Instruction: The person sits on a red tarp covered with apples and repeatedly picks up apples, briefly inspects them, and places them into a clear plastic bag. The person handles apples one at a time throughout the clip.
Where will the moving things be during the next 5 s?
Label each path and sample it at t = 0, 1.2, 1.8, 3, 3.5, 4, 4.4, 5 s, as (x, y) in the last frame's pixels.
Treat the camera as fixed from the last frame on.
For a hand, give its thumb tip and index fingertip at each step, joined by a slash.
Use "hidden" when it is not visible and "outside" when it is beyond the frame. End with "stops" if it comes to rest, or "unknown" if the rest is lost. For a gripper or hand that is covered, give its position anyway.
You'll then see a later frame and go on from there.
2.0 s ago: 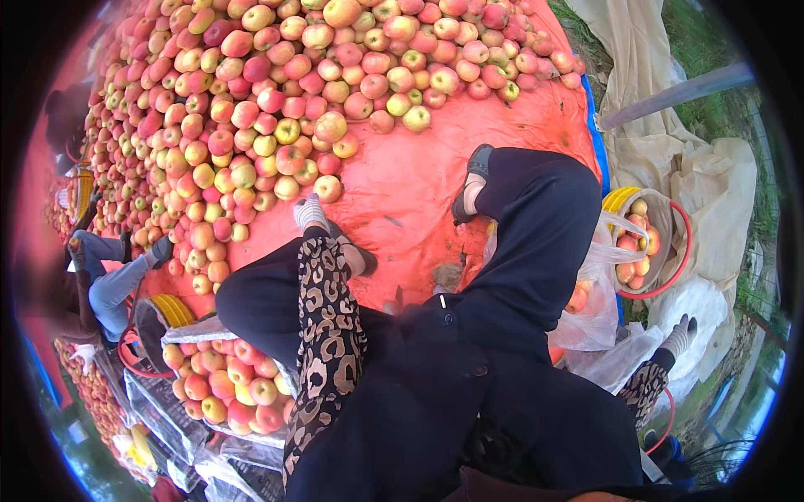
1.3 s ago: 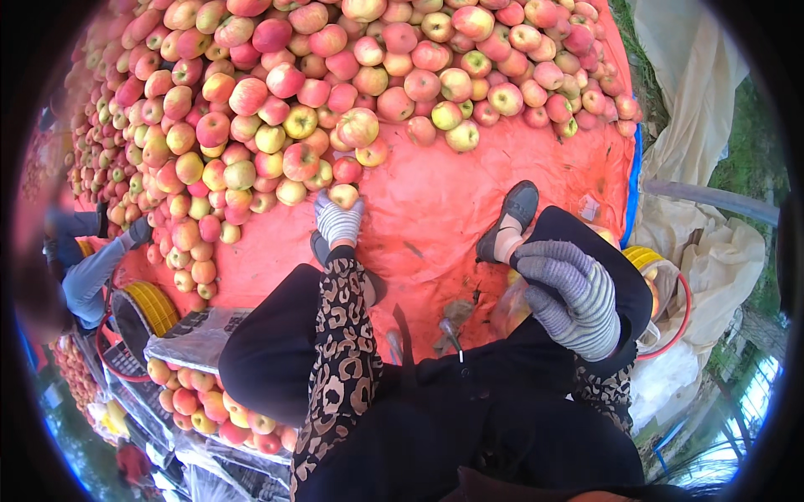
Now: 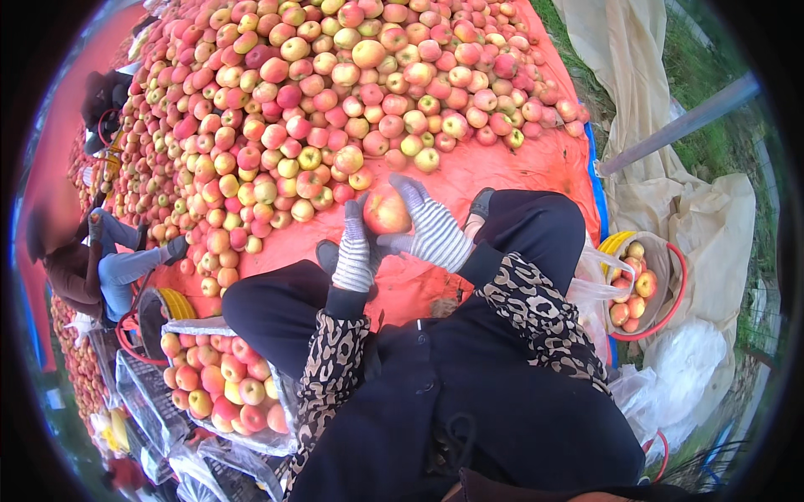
red-yellow apple: (386, 211) (394, 217) (417, 208) (638, 304) hidden hidden hidden (638, 302)
red apple with green stem end: (309, 184) (309, 184) (309, 184) (309, 184) (309, 184) (309, 184) (314, 181) (521, 155)
left hand: (349, 201)/(379, 192) (393, 212)/(383, 190) (374, 210)/(385, 205) (340, 217)/(340, 214) (349, 217)/(344, 213) (324, 202)/(298, 175) (331, 192)/(297, 176) (499, 200)/(477, 115)
right hand: (382, 242)/(393, 178) (398, 251)/(400, 193) (441, 215)/(413, 192) (640, 311)/(633, 303) (684, 165)/(675, 139) (418, 221)/(406, 199) (416, 236)/(405, 210) (527, 165)/(512, 132)

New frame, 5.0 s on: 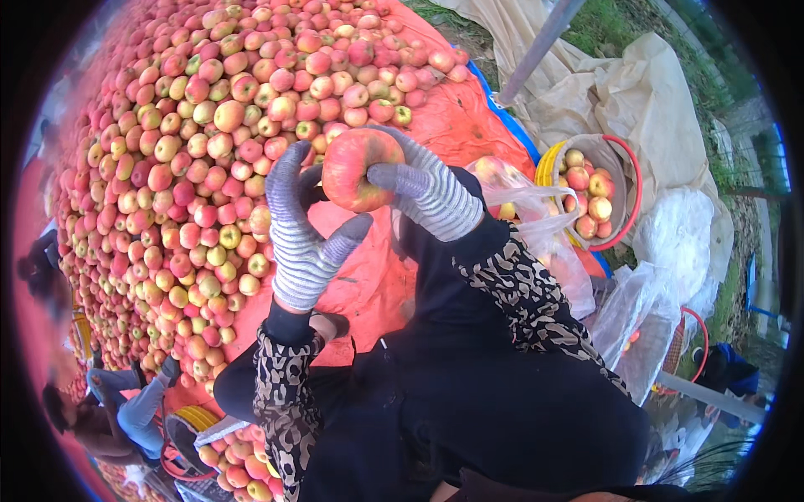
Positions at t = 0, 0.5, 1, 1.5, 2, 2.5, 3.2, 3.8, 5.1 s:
red apple with green stem end: (361, 168) (562, 260) (578, 233) (503, 238) hidden hidden hidden hidden hidden
large yellow-pink apple: (261, 221) (261, 221) (261, 221) (261, 221) (261, 221) (260, 226) (262, 233) (198, 366) hidden
clear plastic bag: (534, 232) (526, 250) (544, 250) (513, 250) (507, 285) hidden hidden hidden hidden
left hand: (370, 219)/(306, 150) (497, 250)/(500, 201) (511, 232)/(512, 226) (490, 299)/(474, 287) (402, 269)/(392, 241) (288, 236)/(257, 248) (247, 242)/(260, 225) (193, 387)/(192, 350) (210, 347)/(193, 344)
right hand: (377, 171)/(356, 139) (553, 263)/(557, 242) (555, 234)/(563, 216) (500, 237)/(500, 218) (377, 132)/(361, 108) (304, 297)/(286, 285) (334, 290)/(320, 282) (320, 270)/(308, 261) (344, 275)/(337, 268)

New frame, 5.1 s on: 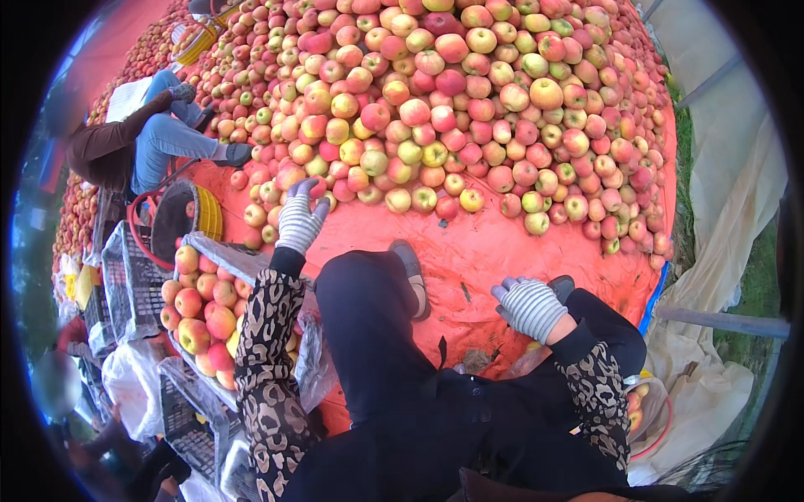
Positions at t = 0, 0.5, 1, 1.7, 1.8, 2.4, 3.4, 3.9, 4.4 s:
pink-red apple: (376, 117) (364, 129) (336, 164) (229, 280) (226, 277) hidden hidden hidden hidden
pink-red apple: (415, 113) (415, 113) (415, 113) (415, 113) (415, 113) (414, 115) (191, 261) hidden hidden
left hand: (324, 201)/(312, 179) (375, 137)/(377, 101) (309, 145)/(357, 146) (244, 279)/(217, 268) (246, 269)/(221, 256) (429, 128)/(402, 101) (212, 247)/(194, 250) (243, 213)/(226, 199) (369, 181)/(382, 154)
right hand: (504, 308)/(504, 296) (511, 330)/(505, 314) (509, 334)/(509, 320) (514, 324)/(513, 305) (512, 324)/(512, 307) (506, 335)/(504, 323) (509, 331)/(506, 311) (500, 329)/(500, 312) (501, 342)/(502, 325)

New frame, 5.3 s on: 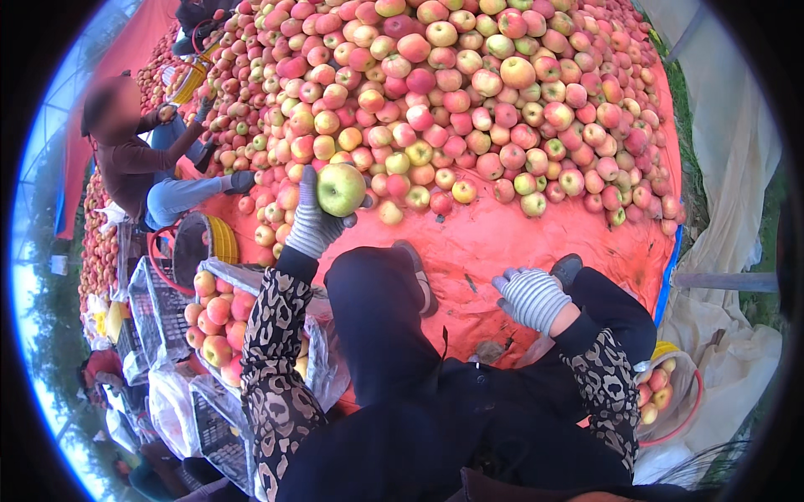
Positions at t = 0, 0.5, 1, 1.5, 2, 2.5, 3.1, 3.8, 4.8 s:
yellow-green apple: (340, 188) (261, 320) (457, 299) (451, 313) (455, 308) (463, 303) (560, 326) (610, 413) (601, 399)
clear plastic bag: hidden hidden hidden hidden hidden (623, 414) (623, 414) (623, 414) (603, 407)
left hand: (304, 170)/(347, 167) (251, 336)/(254, 295) (410, 286)/(407, 253) (421, 282)/(455, 276) (425, 284)/(426, 264) (432, 282)/(472, 280) (461, 283)/(464, 261) (461, 274)/(463, 261) (457, 269)/(457, 254)
right hand: (505, 303)/(505, 287) (489, 309)/(481, 289) (487, 292)/(450, 271) (448, 342)/(446, 291) (466, 283)/(454, 276) (511, 288)/(492, 272) (590, 330)/(558, 297) (620, 412)/(621, 401) (651, 394)/(658, 384)

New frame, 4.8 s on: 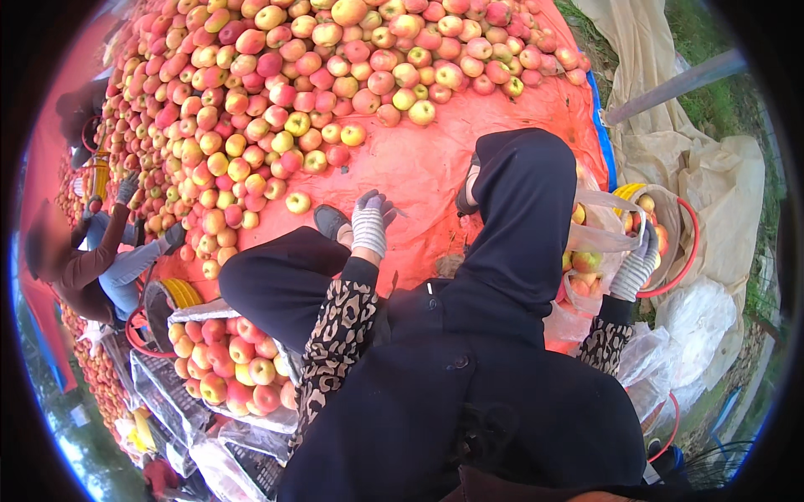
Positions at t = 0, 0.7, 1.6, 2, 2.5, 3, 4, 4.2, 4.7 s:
yellow-orange apple: (298, 202) (299, 205) (363, 152) (331, 212) (242, 368) hidden hidden hidden hidden
red apple with yellow patch: hidden hidden hidden hidden hidden hidden (312, 195) (310, 199) (265, 226)
clear plastic bag: (585, 264) hidden (608, 234) (608, 234) hidden hidden hidden hidden hidden
left hand: (372, 202)/(369, 191) (315, 210)/(284, 210) (336, 156)/(374, 141) (306, 211)/(347, 192) (245, 361)/(230, 359) (234, 322)/(221, 315) (327, 202)/(299, 190) (314, 199)/(302, 198) (246, 236)/(264, 219)
right hand: (636, 232)/(638, 219) (426, 197)/(414, 183) (372, 174)/(365, 140) (395, 127)/(386, 134) (401, 202)/(393, 191) (409, 211)/(403, 197) (436, 227)/(433, 213) (433, 228)/(430, 214) (436, 222)/(434, 211)

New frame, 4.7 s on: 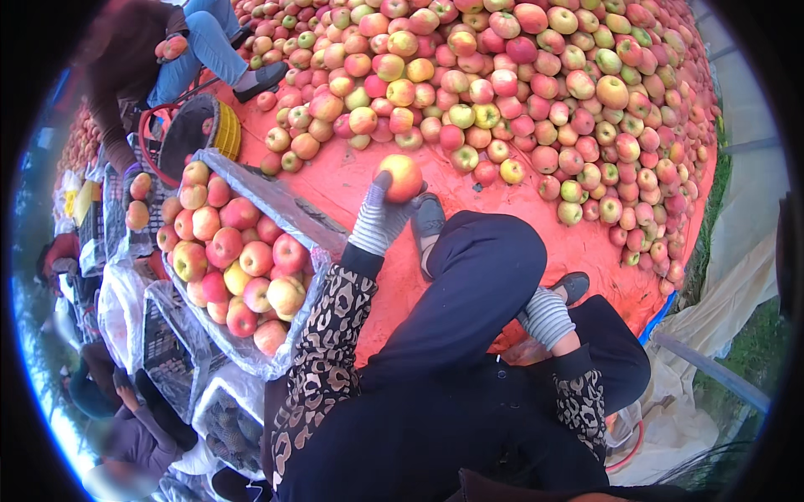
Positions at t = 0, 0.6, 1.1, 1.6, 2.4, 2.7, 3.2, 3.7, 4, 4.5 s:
red apple with yellow patch: (400, 178) (218, 302) (217, 281) (217, 281) (217, 281) (217, 281) (217, 281) hidden hidden hidden
yellow apple with red blush: (363, 120) (363, 120) (363, 120) (365, 119) (376, 141) (292, 193) (260, 225) stops
red apple: (344, 125) (344, 125) (344, 125) (344, 125) (344, 125) (344, 125) (344, 125) (349, 125) (348, 128) (516, 165)
left hand: (379, 170)/(400, 166) (223, 301)/(206, 294) (228, 282)/(205, 269) (376, 129)/(346, 111) (342, 129)/(381, 123) (299, 197)/(276, 178) (337, 182)/(320, 159) (365, 128)/(334, 121) (345, 118)/(342, 120) (500, 130)/(517, 167)
right hand: (517, 311)/(521, 300) (516, 309)/(520, 292) (509, 311)/(517, 298) (509, 320)/(514, 306) (507, 319)/(511, 303) (511, 320)/(515, 302) (504, 322)/(506, 304) (503, 338)/(509, 323) (505, 336)/(508, 320) (555, 261)/(546, 247)

